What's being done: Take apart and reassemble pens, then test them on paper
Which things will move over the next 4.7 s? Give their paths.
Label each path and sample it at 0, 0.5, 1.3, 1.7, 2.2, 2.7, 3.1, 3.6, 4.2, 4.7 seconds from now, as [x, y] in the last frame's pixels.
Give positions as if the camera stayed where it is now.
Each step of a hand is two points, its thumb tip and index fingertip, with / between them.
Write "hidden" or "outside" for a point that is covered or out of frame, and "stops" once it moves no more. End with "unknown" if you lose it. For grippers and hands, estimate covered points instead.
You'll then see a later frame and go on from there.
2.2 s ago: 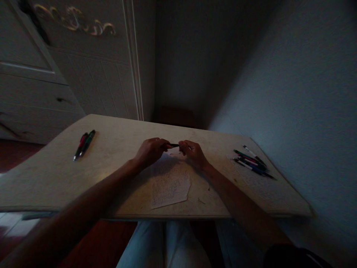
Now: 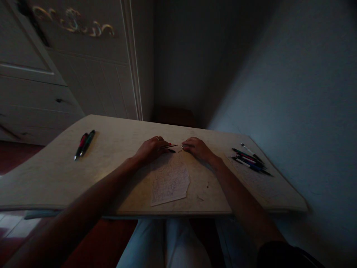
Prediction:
left hand: [168, 150]/[172, 145] [156, 135]/[160, 133] [156, 140]/[160, 140] [161, 146]/[164, 142] [163, 149]/[169, 144] [164, 149]/[168, 148] [165, 151]/[167, 147] [162, 147]/[164, 147] [162, 143]/[164, 144] [164, 144]/[165, 145]
right hand: [183, 149]/[180, 146] [186, 140]/[184, 142] [189, 141]/[187, 144] [189, 142]/[187, 145] [188, 142]/[185, 141] [180, 151]/[178, 149] [180, 150]/[178, 151] [181, 146]/[181, 148] [186, 143]/[185, 145] [184, 144]/[183, 146]

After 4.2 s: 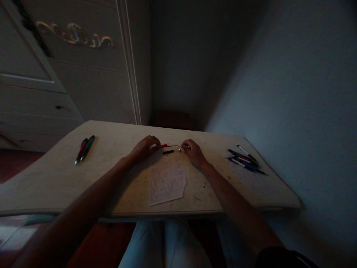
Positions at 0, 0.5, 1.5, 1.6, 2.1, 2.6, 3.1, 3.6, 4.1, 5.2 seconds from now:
left hand: [160, 146]/[161, 147] [162, 147]/[163, 148] [164, 147]/[165, 148] [165, 147]/[165, 148] [165, 148]/[166, 143] [166, 156]/[169, 155] [166, 154]/[167, 155] [162, 143]/[163, 138] [161, 142]/[162, 141] [161, 144]/[162, 144]

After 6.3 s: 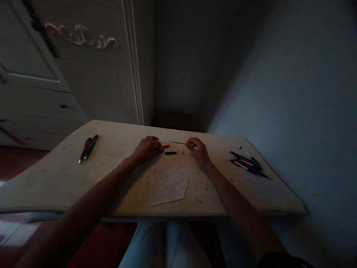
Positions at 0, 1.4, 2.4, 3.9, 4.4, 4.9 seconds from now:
thin ink refill: [180, 143] [181, 144] [179, 146] [179, 147] [178, 149] [177, 150]
right hand: [187, 144]/[187, 145] [188, 144]/[188, 145] [184, 146]/[184, 147] [183, 146]/[183, 148] [179, 148]/[179, 149] [180, 149]/[178, 151]

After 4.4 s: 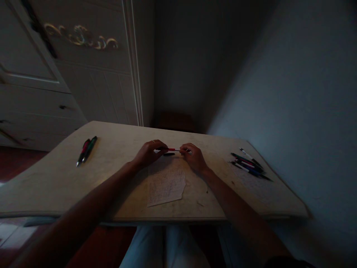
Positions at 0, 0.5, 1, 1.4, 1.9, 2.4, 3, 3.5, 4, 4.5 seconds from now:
thin ink refill: [178, 150] [177, 152] [177, 151] [178, 151] [178, 152] [177, 153] [178, 150] [178, 149] [179, 146] [177, 143]
left hand: [166, 150]/[168, 149] [168, 152]/[169, 152] [169, 153]/[168, 152] [169, 151]/[168, 151] [170, 152]/[168, 152] [170, 152]/[168, 152] [170, 151]/[169, 150] [169, 149]/[167, 149] [166, 147]/[165, 146] [165, 143]/[164, 143]
right hand: [180, 150]/[179, 151] [180, 150]/[179, 152] [179, 150]/[178, 152] [179, 150]/[177, 152] [179, 151]/[177, 154] [178, 152]/[177, 154] [180, 150]/[179, 152] [179, 149]/[178, 150] [187, 143]/[186, 141] [185, 145]/[183, 151]

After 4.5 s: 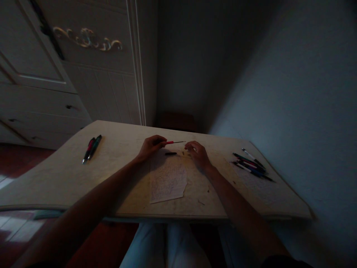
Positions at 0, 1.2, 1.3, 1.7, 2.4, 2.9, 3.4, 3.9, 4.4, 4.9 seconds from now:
black pen grip section: [171, 153] [187, 140] [190, 137] [188, 141] [186, 143] [181, 145] stops
thin ink refill: [179, 142] [177, 141] [176, 141] [173, 139] [174, 142] [174, 144] hidden hidden hidden hidden
right hand: [186, 144]/[184, 150] [192, 140]/[192, 141] [195, 138]/[196, 140] [193, 143]/[194, 141] [191, 144]/[192, 142] [186, 147]/[187, 145] [183, 147]/[184, 145] [182, 148]/[182, 146] [182, 147]/[182, 146] [183, 146]/[184, 144]

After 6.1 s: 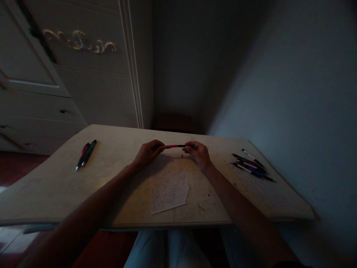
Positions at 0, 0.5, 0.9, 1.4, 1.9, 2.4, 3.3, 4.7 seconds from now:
left hand: [166, 147]/[164, 147] [168, 151]/[164, 138] [164, 145]/[163, 150] [162, 142]/[161, 149] [165, 148]/[163, 145] [163, 144]/[163, 148] [166, 149]/[162, 137] [162, 141]/[164, 148]

